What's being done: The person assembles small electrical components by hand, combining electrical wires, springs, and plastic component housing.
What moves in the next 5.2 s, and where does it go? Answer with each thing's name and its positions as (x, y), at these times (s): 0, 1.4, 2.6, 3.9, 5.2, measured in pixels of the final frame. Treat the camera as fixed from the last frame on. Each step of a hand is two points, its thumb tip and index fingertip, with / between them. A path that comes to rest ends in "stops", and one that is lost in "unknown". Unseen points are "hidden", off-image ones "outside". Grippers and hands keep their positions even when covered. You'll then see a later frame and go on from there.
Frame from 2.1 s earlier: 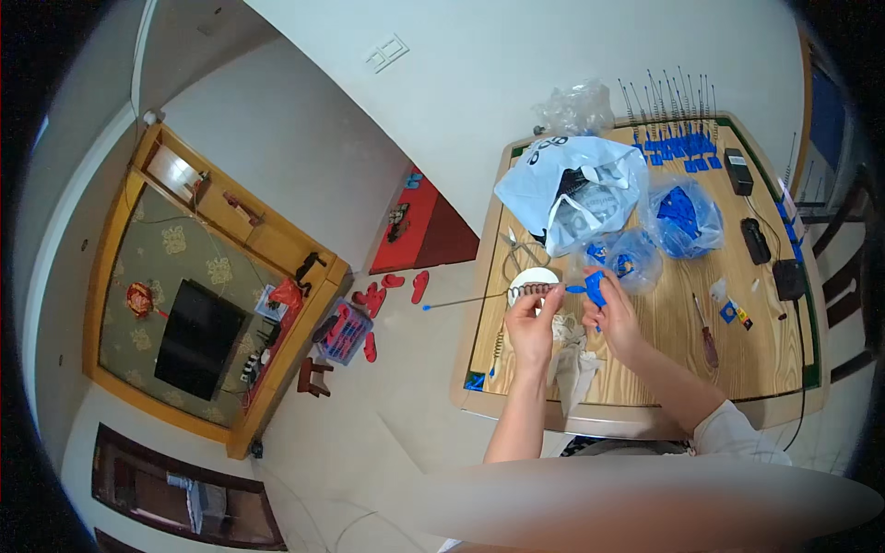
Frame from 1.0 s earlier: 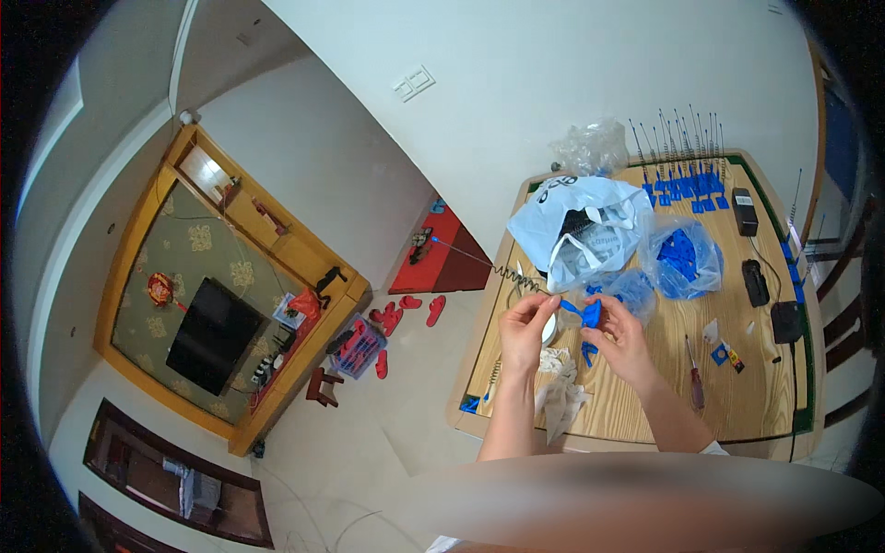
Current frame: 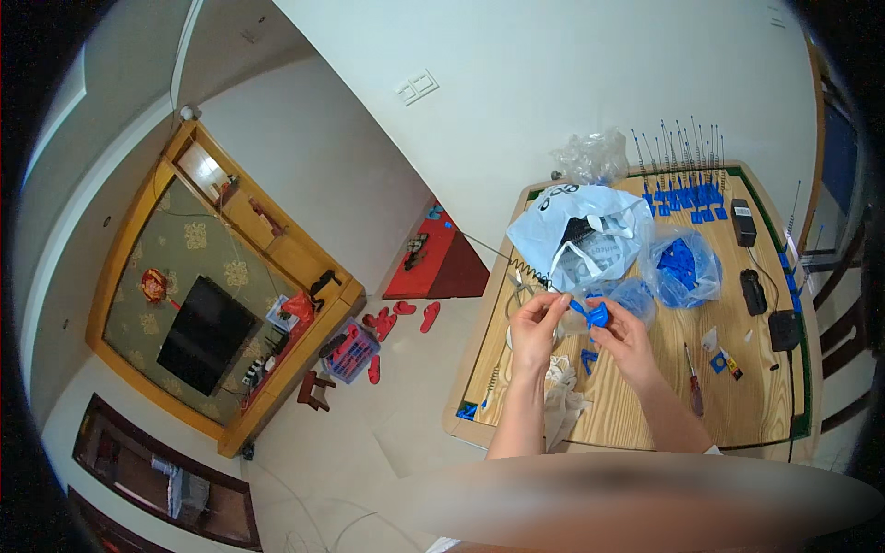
right hand: (592, 332)/(591, 304) (616, 306)/(603, 297) (592, 334)/(599, 294) stops

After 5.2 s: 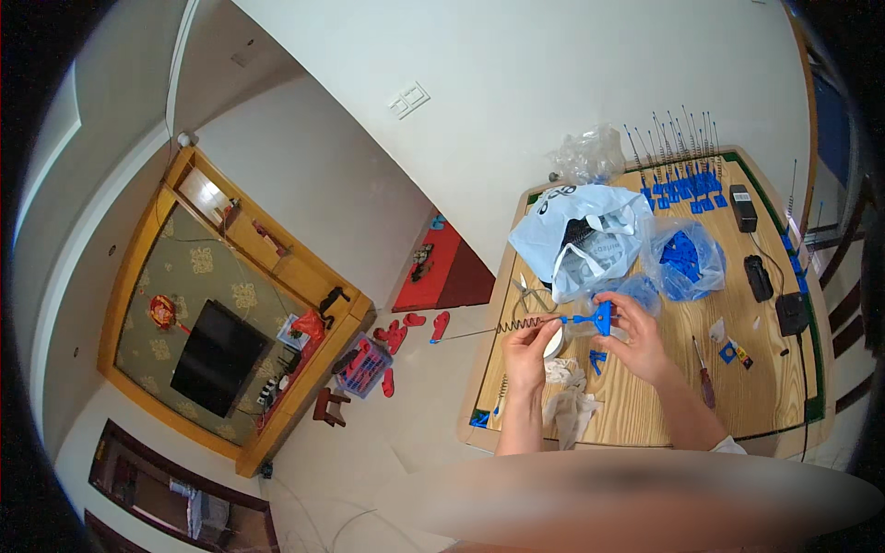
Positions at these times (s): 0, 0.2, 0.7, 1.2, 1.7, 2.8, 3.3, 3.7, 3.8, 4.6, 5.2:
spring wire antenna with blue plastic housing: (582, 319) (580, 321) (577, 320) (580, 320) (575, 319) (566, 342) (560, 402) (561, 415) stops
left hand: (558, 325)/(558, 319) (561, 325)/(560, 319) (560, 325)/(558, 318) (564, 323)/(563, 319) (559, 316)/(558, 315) (550, 349)/(548, 342) (548, 407)/(547, 402) (551, 423)/(549, 417) stops
right hand: (598, 341)/(601, 299) (598, 341)/(599, 298) (596, 342)/(597, 299) (597, 342)/(598, 296) (592, 344)/(594, 300) (590, 343)/(586, 326) (576, 407)/(575, 386) (577, 420)/(574, 398) stops

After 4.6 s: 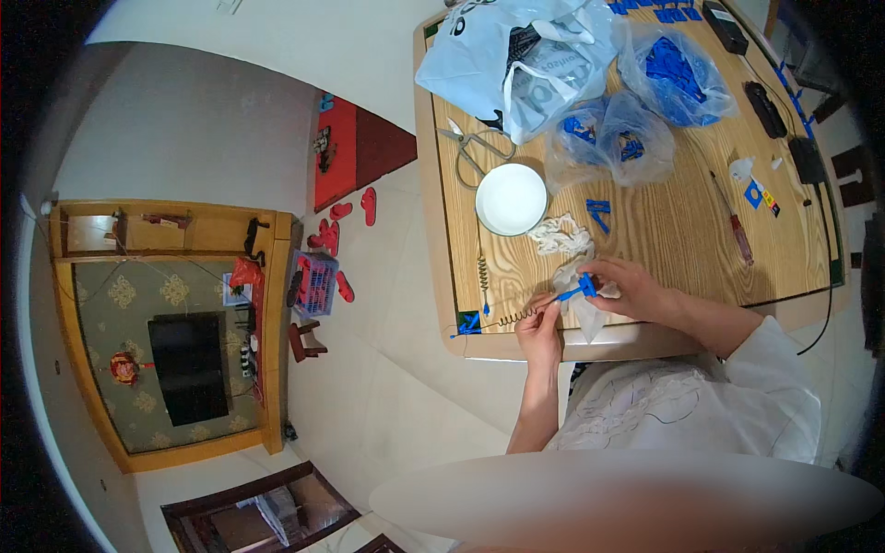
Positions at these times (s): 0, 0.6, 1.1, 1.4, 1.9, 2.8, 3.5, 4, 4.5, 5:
spring wire antenna with blue plastic housing: (570, 294) (568, 293) (567, 293) (564, 295) (565, 293) (566, 293) (561, 291) (569, 263) (566, 268) (563, 261)
left hand: (555, 305)/(552, 297) (556, 304)/(551, 298) (556, 304)/(551, 298) (548, 300)/(547, 294) (547, 300)/(546, 294) (549, 301)/(548, 295) (543, 299)/(543, 287) (530, 280)/(525, 267) (545, 269)/(542, 266) (540, 262)/(539, 261)
right hand: (594, 297)/(585, 271) (592, 296)/(584, 271) (590, 297)/(581, 270) (590, 298)/(581, 270) (590, 297)/(581, 270) (590, 297)/(581, 269) (587, 293)/(580, 268) (595, 253)/(587, 273) (589, 252)/(580, 286) (591, 274)/(581, 251)

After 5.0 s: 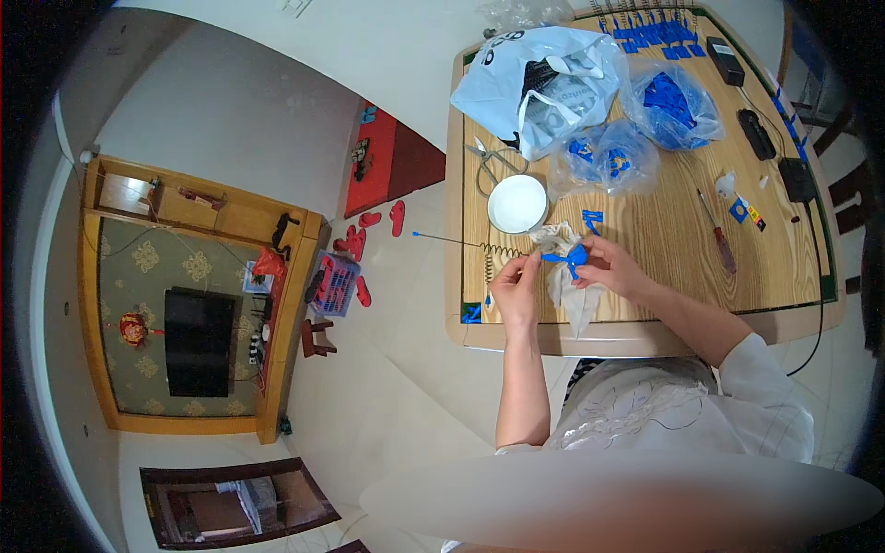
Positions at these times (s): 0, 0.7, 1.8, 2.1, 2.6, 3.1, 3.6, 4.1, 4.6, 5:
left hand: (536, 256)/(535, 257) (537, 261)/(538, 259) (541, 272)/(540, 269) stops

